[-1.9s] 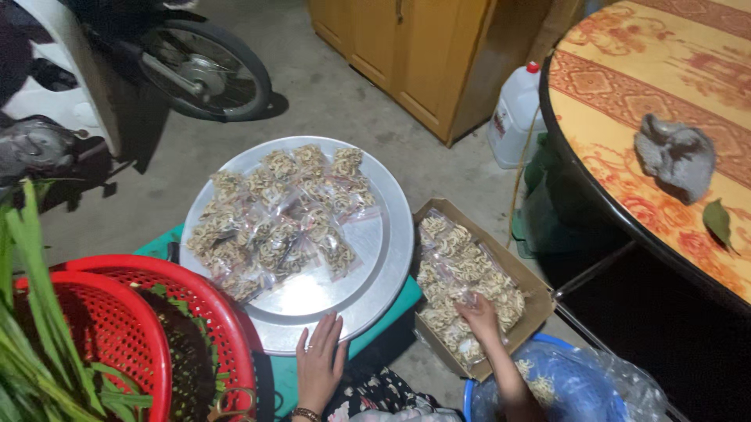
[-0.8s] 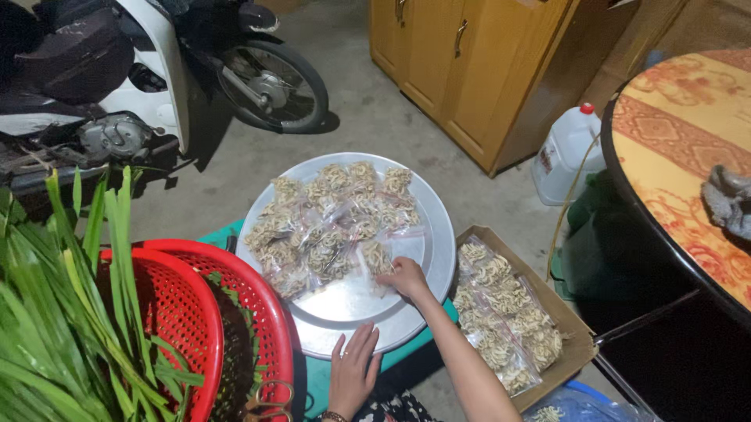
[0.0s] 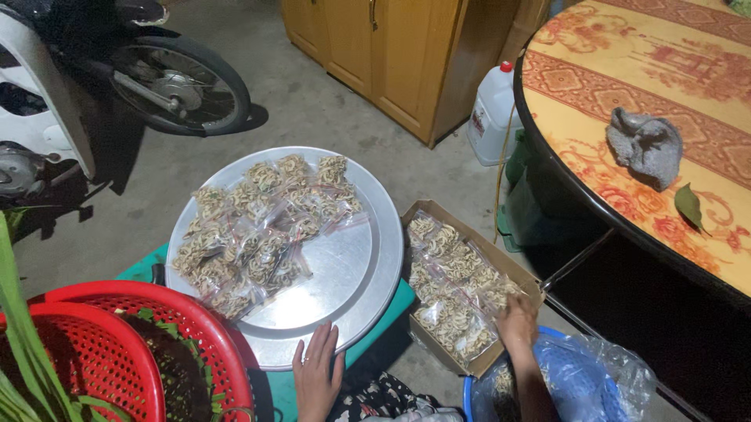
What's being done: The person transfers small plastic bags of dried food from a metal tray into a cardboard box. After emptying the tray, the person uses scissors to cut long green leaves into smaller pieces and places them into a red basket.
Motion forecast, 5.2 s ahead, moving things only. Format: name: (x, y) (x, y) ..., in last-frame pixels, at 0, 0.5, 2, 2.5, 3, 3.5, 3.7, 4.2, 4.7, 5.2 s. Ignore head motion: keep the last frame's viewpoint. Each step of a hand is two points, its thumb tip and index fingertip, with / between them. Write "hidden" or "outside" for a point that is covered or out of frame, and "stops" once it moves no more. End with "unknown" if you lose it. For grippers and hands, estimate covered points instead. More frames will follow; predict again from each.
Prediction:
small bag of dried food: (265, 254) (265, 254) (444, 269) hidden hidden hidden hidden hidden hidden hidden
small bag of dried food: (338, 207) (338, 207) (338, 207) (338, 207) (342, 235) (343, 242) (420, 235) (431, 245) (431, 245) hidden
small bag of dried food: hidden hidden hidden (272, 252) (272, 252) (272, 252) (272, 252) (272, 252) (286, 251) (434, 230)
right hand: (498, 305)/(506, 288) (327, 266)/(326, 256) (435, 256)/(432, 248) (312, 218)/(311, 214) (341, 242)/(350, 228) (337, 250)/(345, 248) (418, 246)/(418, 245) (420, 251)/(420, 247) (316, 255)/(306, 241) (445, 243)/(443, 239)

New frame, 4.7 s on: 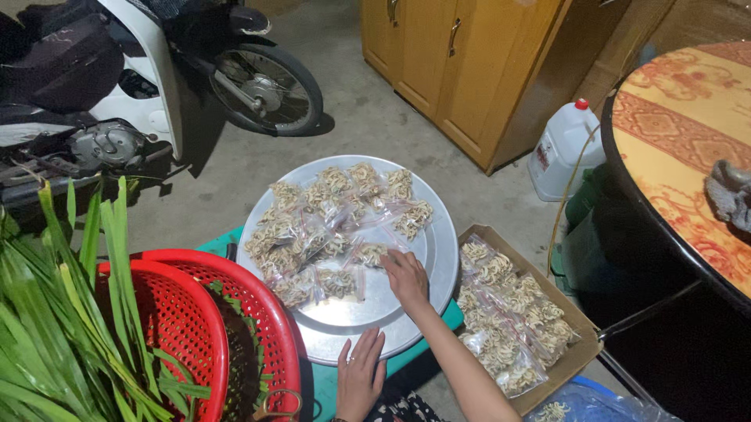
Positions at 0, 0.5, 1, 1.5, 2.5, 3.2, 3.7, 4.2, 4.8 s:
small bag of dried food: (373, 254) (504, 259) (500, 273) (499, 270) hidden hidden hidden hidden hidden
small bag of dried food: (412, 218) (412, 218) (412, 218) (410, 218) (477, 245) (484, 248) hidden hidden hidden
small bag of dried food: hidden hidden (339, 211) (339, 211) (339, 211) (339, 211) (339, 211) (344, 210) (504, 240)
right hand: (381, 264)/(374, 249) (508, 274)/(505, 270) (482, 275)/(493, 266) (403, 225)/(405, 231) (479, 256)/(479, 251) (422, 230)/(420, 223) (352, 221)/(336, 201) (343, 219)/(324, 192) (514, 253)/(513, 251)

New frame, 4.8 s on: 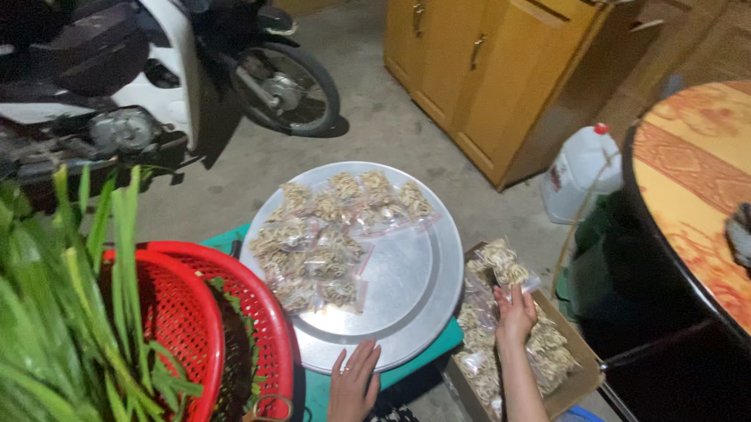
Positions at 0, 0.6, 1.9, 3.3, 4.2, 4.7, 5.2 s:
small bag of dried food: (506, 264) (490, 281) hidden hidden hidden hidden hidden
small bag of dried food: (413, 200) (413, 200) (424, 235) (481, 261) stops
small bag of dried food: (385, 216) (385, 216) (385, 216) (379, 202) (375, 344) (369, 381) (358, 399)
left hand: (376, 374)/(378, 344) (380, 375)/(382, 344) (374, 353)/(379, 327) (379, 359)/(381, 329) (401, 358)/(354, 308) (399, 388)/(356, 340) (386, 396)/(349, 348)
right hand: (515, 279)/(514, 277) (483, 269)/(485, 258) (441, 253)/(435, 234) (377, 217)/(370, 205) (381, 331)/(377, 328) (392, 385)/(379, 361) (383, 398)/(374, 376)

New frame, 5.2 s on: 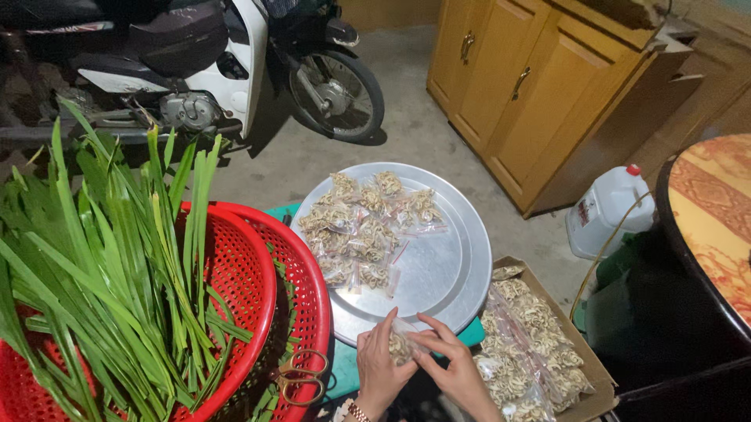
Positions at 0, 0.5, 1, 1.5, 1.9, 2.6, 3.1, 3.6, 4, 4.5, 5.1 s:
small bag of dried food: (401, 346) (400, 357) (435, 367) (546, 401) (530, 396) (526, 399) (526, 399) (526, 399) (526, 399) hidden hidden
small bag of dried food: (374, 275) (374, 275) (374, 275) (374, 275) (374, 275) (372, 281) (417, 334) (412, 333) (411, 336) (494, 358) (520, 374)
left hand: (419, 357)/(394, 309) (418, 376)/(396, 318) (418, 370)/(413, 345) (402, 361)/(398, 339) (397, 360)/(390, 333) (392, 356)/(387, 329) (437, 359)/(408, 300) (425, 347)/(412, 302) (427, 353)/(406, 301) (438, 381)/(414, 319) (401, 365)/(389, 324)
right hand: (417, 357)/(410, 338) (414, 360)/(411, 349) (460, 366)/(457, 360) (562, 405)/(574, 389) (519, 399)/(530, 380) (384, 276)/(389, 280) (420, 321)/(425, 323) (414, 352)/(417, 345) (422, 358)/(423, 350) (518, 369)/(522, 363) (527, 359)/(539, 350)

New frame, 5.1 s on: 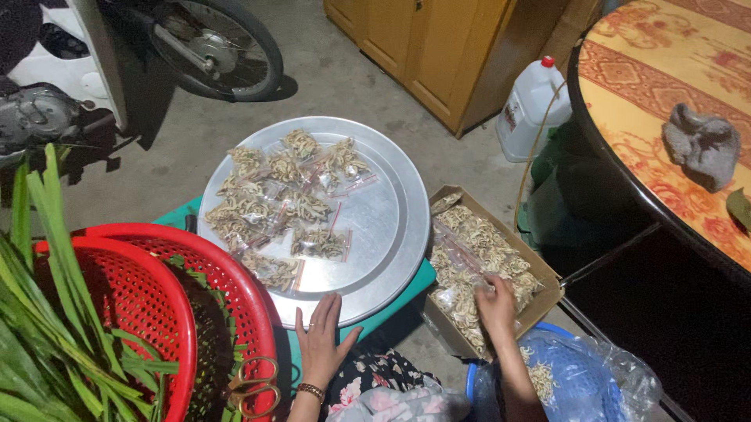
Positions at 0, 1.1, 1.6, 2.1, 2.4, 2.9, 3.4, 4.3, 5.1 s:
small bag of dried food: (320, 243) (473, 247) (471, 273) (461, 268) hidden hidden hidden hidden hidden
small bag of dried food: (307, 207) (307, 207) (307, 207) (307, 207) (307, 200) (387, 213) (448, 231) (442, 209) hidden
small bag of dried food: (299, 144) (299, 144) (299, 144) (299, 144) (299, 144) (299, 144) (299, 144) (299, 133) (433, 180)
left hand: (359, 330)/(335, 296) (355, 333)/(333, 299) (357, 332)/(336, 300) (352, 330)/(330, 298) (348, 324)/(325, 291) (346, 329)/(325, 298) (354, 328)/(333, 297) (356, 296)/(331, 269) (349, 321)/(329, 291)
right hand: (475, 283)/(484, 270) (492, 230)/(497, 227) (455, 265)/(452, 257) (351, 220)/(354, 212) (303, 227)/(315, 189) (401, 223)/(398, 198) (448, 242)/(438, 209) (317, 160)/(305, 153) (460, 167)/(462, 163)

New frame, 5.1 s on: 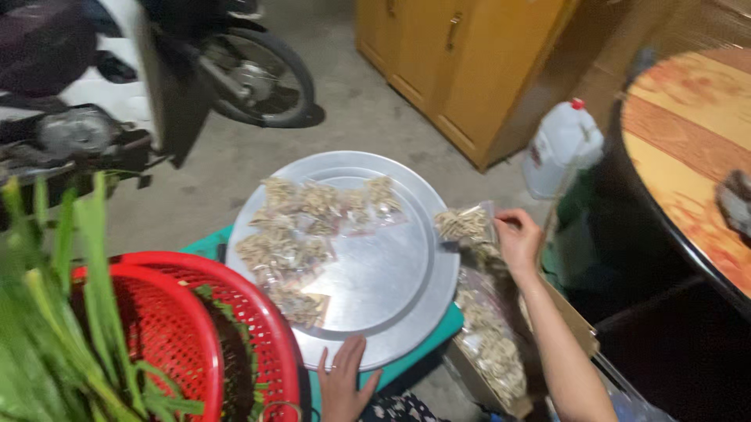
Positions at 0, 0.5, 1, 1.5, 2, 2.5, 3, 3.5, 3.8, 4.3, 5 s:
small bag of dried food: (465, 224) (495, 289) (488, 277) (494, 273) stops
small bag of dried food: (381, 198) (381, 198) (381, 198) (381, 198) (390, 207) (574, 324) (572, 360) (567, 356) stops
small bag of dried food: (302, 307) (302, 307) (302, 307) (302, 307) (302, 307) (302, 307) (302, 307) (302, 307) (302, 307) (295, 315) (531, 355)
left hand: (380, 372)/(361, 340) (385, 374)/(367, 342) (388, 372)/(370, 339) (387, 367)/(368, 335) (383, 364)/(366, 332) (382, 381)/(365, 349) (384, 388)/(369, 353) (384, 382)/(368, 350) (380, 380)/(364, 351) (375, 381)/(361, 355) (377, 391)/(363, 357)
right hand: (498, 218)/(500, 214) (513, 278)/(514, 263) (481, 275)/(482, 256) (408, 238)/(405, 209) (408, 218)/(396, 198) (591, 341)/(595, 331) (551, 366)/(565, 344) (439, 318)/(437, 311) (327, 333)/(311, 293) (311, 331)/(301, 316) (563, 352)/(564, 342)

